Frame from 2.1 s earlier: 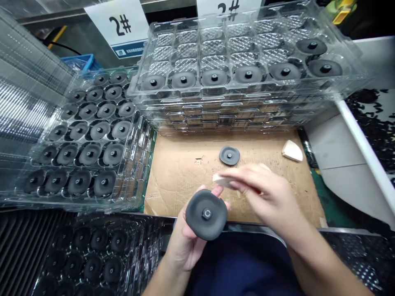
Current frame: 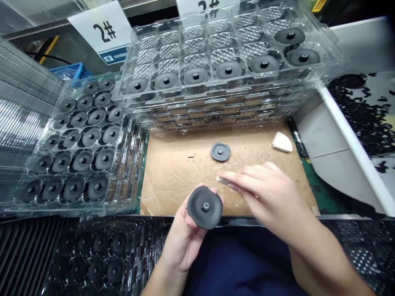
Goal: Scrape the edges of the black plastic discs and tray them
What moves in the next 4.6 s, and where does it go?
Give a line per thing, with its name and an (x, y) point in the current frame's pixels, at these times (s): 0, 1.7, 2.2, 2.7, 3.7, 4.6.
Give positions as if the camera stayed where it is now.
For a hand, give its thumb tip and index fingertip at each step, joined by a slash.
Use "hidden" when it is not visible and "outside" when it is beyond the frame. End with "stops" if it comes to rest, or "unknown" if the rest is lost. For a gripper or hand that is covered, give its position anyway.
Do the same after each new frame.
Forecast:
black plastic disc: (205, 207) (196, 220) (197, 219) (196, 230) (192, 215) (208, 254)
cream wedge-shaped sponge: (223, 181) (190, 193) (230, 180) (168, 217) (197, 181) (197, 181)
left hand: (197, 212)/(203, 185) (178, 229)/(200, 196) (176, 228)/(203, 192) (184, 213)/(203, 198) (197, 236)/(136, 190) outside/(193, 185)
right hand: (230, 190)/(213, 186) (203, 194)/(184, 198) (227, 183)/(214, 174) (186, 220)/(166, 229) (212, 199)/(205, 190) (224, 277)/(224, 272)

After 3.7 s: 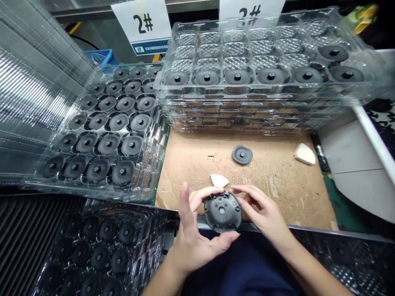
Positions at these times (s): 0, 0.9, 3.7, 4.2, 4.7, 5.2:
black plastic disc: (223, 211) (262, 249) hidden hidden hidden hidden
left hand: (230, 232)/(178, 177) outside/(234, 181) unknown
right hand: (239, 199)/(231, 190) (285, 273)/(285, 267) unknown

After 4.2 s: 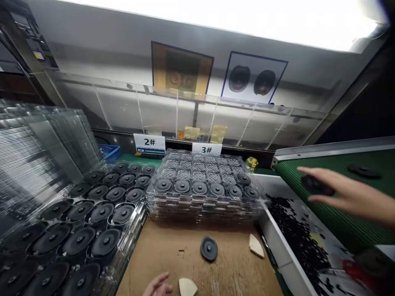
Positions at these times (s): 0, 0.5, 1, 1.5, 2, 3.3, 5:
black plastic disc: (317, 185) (300, 295) hidden outside outside outside hidden
cream wedge-shaped sponge: (188, 287) (188, 287) (188, 287) (188, 287) (190, 290) outside outside

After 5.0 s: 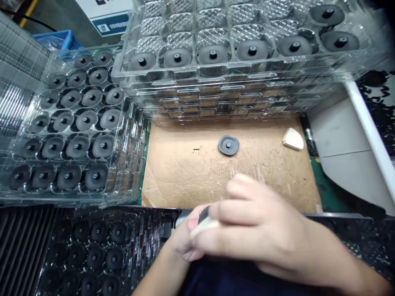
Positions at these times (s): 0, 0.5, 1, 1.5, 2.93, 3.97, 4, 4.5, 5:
black plastic disc: hidden (210, 231) (213, 222) (208, 209) (222, 242) (213, 221) (212, 223) (219, 228) (226, 232)
cream wedge-shaped sponge: (204, 228) (267, 231) (228, 260) (238, 203) (230, 254) (237, 291) (239, 292) (253, 242) (242, 206)
right hand: (224, 226)/(200, 238) (262, 231)/(249, 223) (245, 240)/(213, 243) (238, 199)/(230, 194) (239, 242)/(204, 249) (224, 252)/(201, 239) (221, 248)/(198, 239) (257, 254)/(226, 239) (244, 209)/(220, 201)

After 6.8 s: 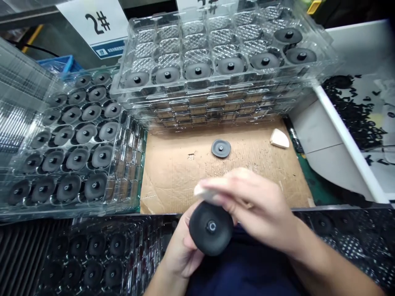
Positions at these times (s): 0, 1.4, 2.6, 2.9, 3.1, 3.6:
black plastic disc: (211, 226) (210, 235) (196, 223) (194, 220) (172, 216) (159, 215)
cream wedge-shaped sponge: (206, 193) (188, 232) (200, 211) (178, 204) (193, 183) (187, 185)
right hand: (218, 203)/(199, 198) (213, 223)/(190, 227) (203, 222)/(182, 226) (199, 204)/(177, 209) (198, 179)/(190, 176) (199, 204)/(189, 200)

